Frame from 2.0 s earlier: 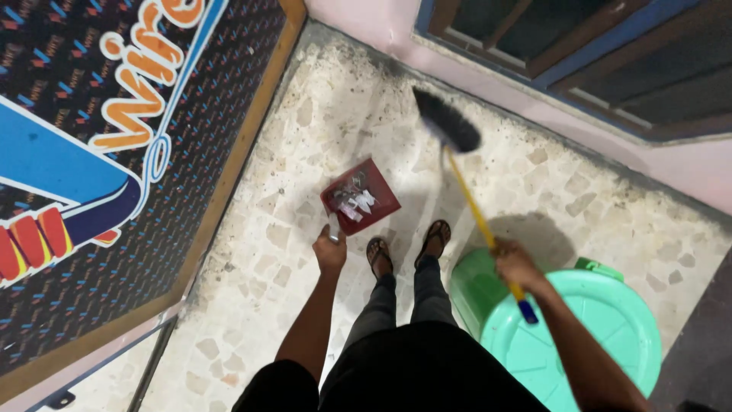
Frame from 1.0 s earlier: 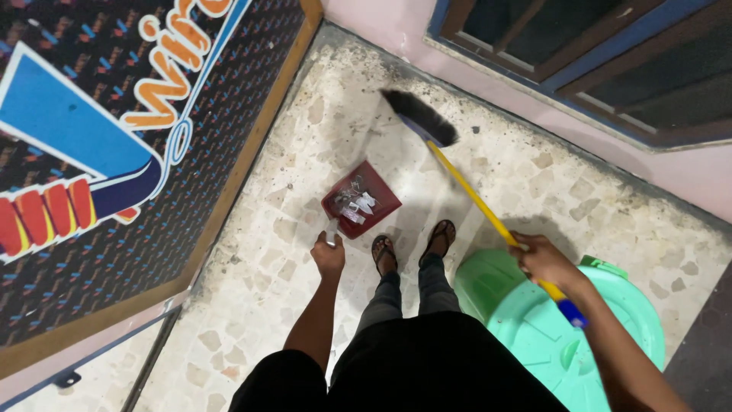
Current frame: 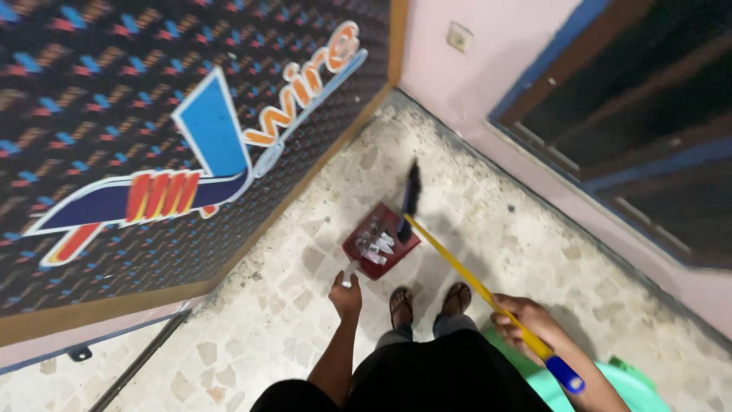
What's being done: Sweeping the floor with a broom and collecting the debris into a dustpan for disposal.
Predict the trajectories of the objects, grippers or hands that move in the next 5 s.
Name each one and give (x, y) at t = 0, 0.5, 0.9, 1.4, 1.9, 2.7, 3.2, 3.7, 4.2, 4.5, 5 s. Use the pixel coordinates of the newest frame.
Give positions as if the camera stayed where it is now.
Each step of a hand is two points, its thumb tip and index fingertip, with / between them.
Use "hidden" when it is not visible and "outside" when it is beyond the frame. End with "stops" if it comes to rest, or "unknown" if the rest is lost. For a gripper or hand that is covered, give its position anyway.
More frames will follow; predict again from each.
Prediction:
broom with yellow handle and black bristles: (453, 263) (397, 201) (378, 172) (353, 161) (334, 159) (366, 153) (369, 152) (363, 134) stops
red dustpan with long white handle: (377, 243) (338, 250) (317, 251) (322, 255) (321, 245) (307, 250) (311, 255) (305, 277) (299, 300) (307, 321) (371, 366)
left hand: (353, 274)/(342, 271) (322, 269)/(309, 268) (302, 286)/(290, 290) (306, 299)/(301, 308) (314, 303)/(312, 310) (308, 311)/(303, 318) (319, 323)/(318, 328) (316, 342)/(318, 345) (288, 364)/(290, 366) (276, 383)/(278, 381) outside/(308, 411)
right hand: (494, 298)/(501, 314) (410, 188)/(409, 191) (382, 127)/(385, 130) (312, 88)/(309, 94) (280, 94)/(269, 107) (303, 96)/(317, 106) (323, 114)/(331, 89) (342, 256)/(337, 250) (335, 311)/(316, 291) (319, 360)/(299, 324) (335, 384)/(322, 367)

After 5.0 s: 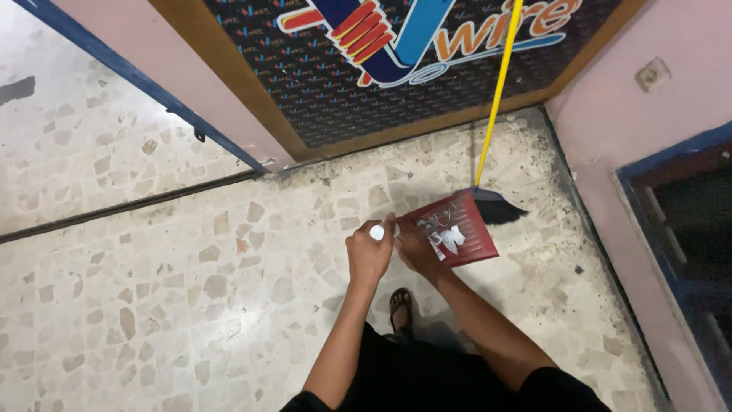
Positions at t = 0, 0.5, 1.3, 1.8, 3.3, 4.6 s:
red dustpan with long white handle: (443, 232) (461, 309) (351, 409) outside outside outside
left hand: (393, 214)/(384, 222) (425, 303)/(429, 274) outside outside outside outside
right hand: (392, 241)/(391, 222) (424, 283)/(424, 262) (360, 389)/(375, 374) outside outside outside

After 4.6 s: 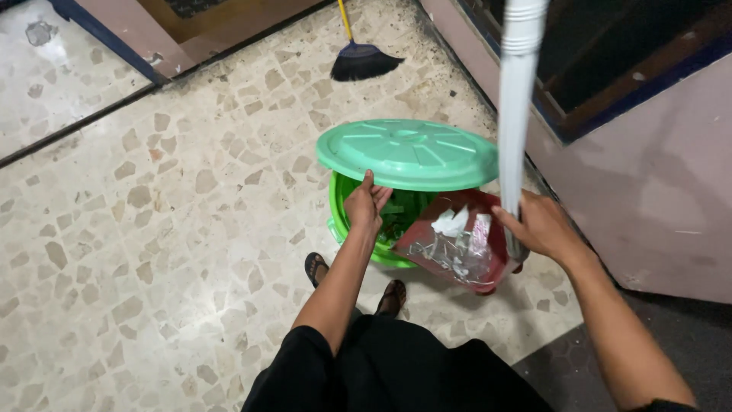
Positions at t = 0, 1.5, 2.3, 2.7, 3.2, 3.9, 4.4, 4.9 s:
red dustpan with long white handle: (475, 243) (456, 267) (541, 280) (483, 222) (356, 164) (202, 106) (166, 31) outside
round mint-green bin lid: (409, 152) (408, 169) (409, 183) (420, 182) (420, 182) (420, 182) (420, 182) hidden
left hand: (369, 172)/(378, 180) (363, 212)/(372, 219) (369, 243)/(375, 249) (376, 259)/(379, 262) (327, 244)/(327, 243) (175, 83)/(168, 70) outside outside
right hand: (499, 210)/(510, 207) (439, 202)/(458, 199) (541, 214)/(566, 210) (515, 182)/(541, 180) (360, 123)/(385, 120) (194, 86)/(215, 82) (187, 38)/(200, 29) outside

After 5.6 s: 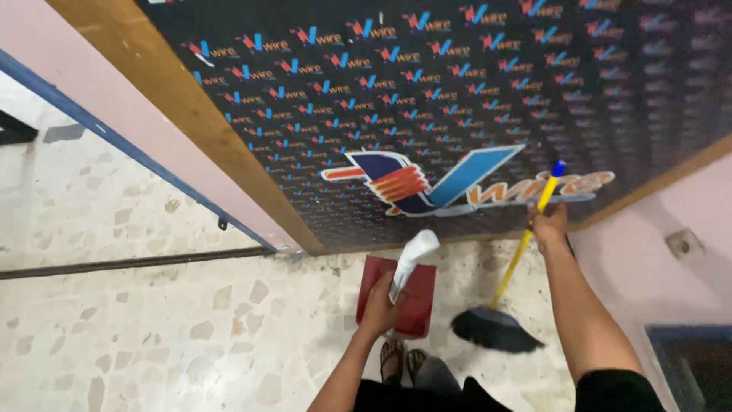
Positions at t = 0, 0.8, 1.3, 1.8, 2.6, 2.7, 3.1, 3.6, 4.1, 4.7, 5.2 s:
broom with yellow handle and black bristles: (516, 259) (467, 273) (260, 289) outside outside outside outside outside outside outside outside
red dustpan with long white handle: (400, 295) (368, 295) (257, 356) (105, 396) outside outside outside outside outside outside outside
left hand: (404, 295)/(401, 277) (352, 296)/(343, 275) (238, 360)/(224, 340) (91, 381)/(76, 369) outside outside outside outside outside outside outside
right hand: (529, 208)/(546, 202) (455, 241)/(461, 239) (263, 240)/(266, 241) outside outside outside outside outside outside outside outside

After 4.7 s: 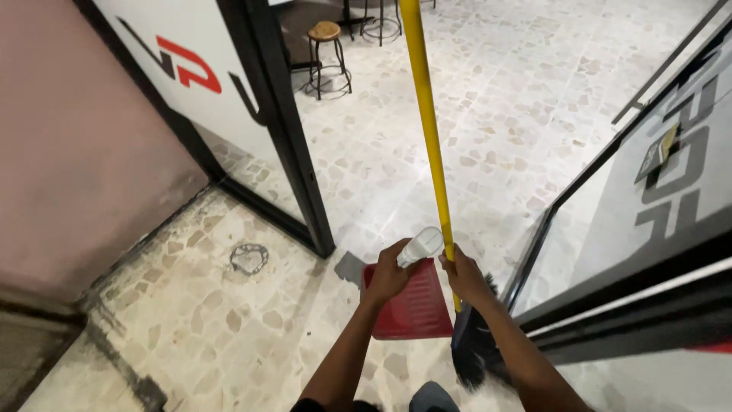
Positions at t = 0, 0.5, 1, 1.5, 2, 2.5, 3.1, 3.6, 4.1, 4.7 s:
broom with yellow handle and black bristles: (443, 212) (480, 103) (494, 35) outside outside outside outside outside outside outside
red dustpan with long white handle: (408, 300) (431, 167) (436, 82) (448, 11) outside outside outside outside outside outside
left hand: (424, 258)/(424, 242) (431, 132)/(431, 131) (433, 53)/(430, 62) outside outside outside outside outside outside outside
right hand: (442, 255)/(445, 252) (468, 136)/(471, 139) (483, 48)/(485, 51) outside outside outside outside outside outside outside

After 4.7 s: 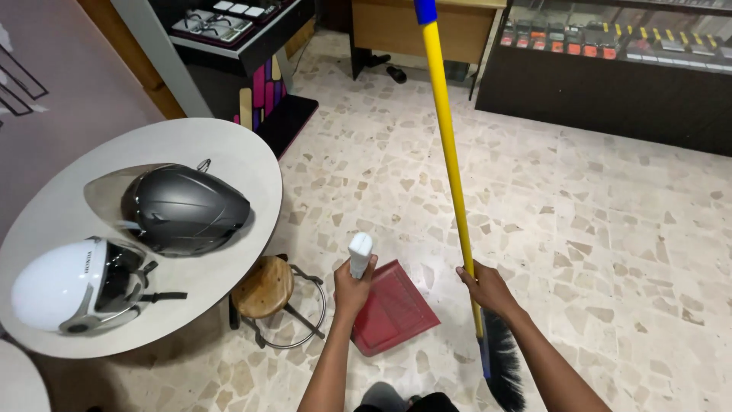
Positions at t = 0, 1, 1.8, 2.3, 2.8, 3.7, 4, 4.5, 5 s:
broom with yellow handle and black bristles: (463, 235) (465, 81) outside outside outside outside outside outside outside
red dustpan with long white handle: (389, 308) (364, 90) (342, 15) (334, 7) (322, 1) outside outside outside outside
left hand: (375, 260)/(370, 268) (358, 69)/(357, 76) (338, 2)/(334, 6) outside outside outside outside outside outside
right hand: (459, 271)/(466, 278) (440, 102)/(443, 106) (382, 9)/(383, 12) outside outside outside outside stops

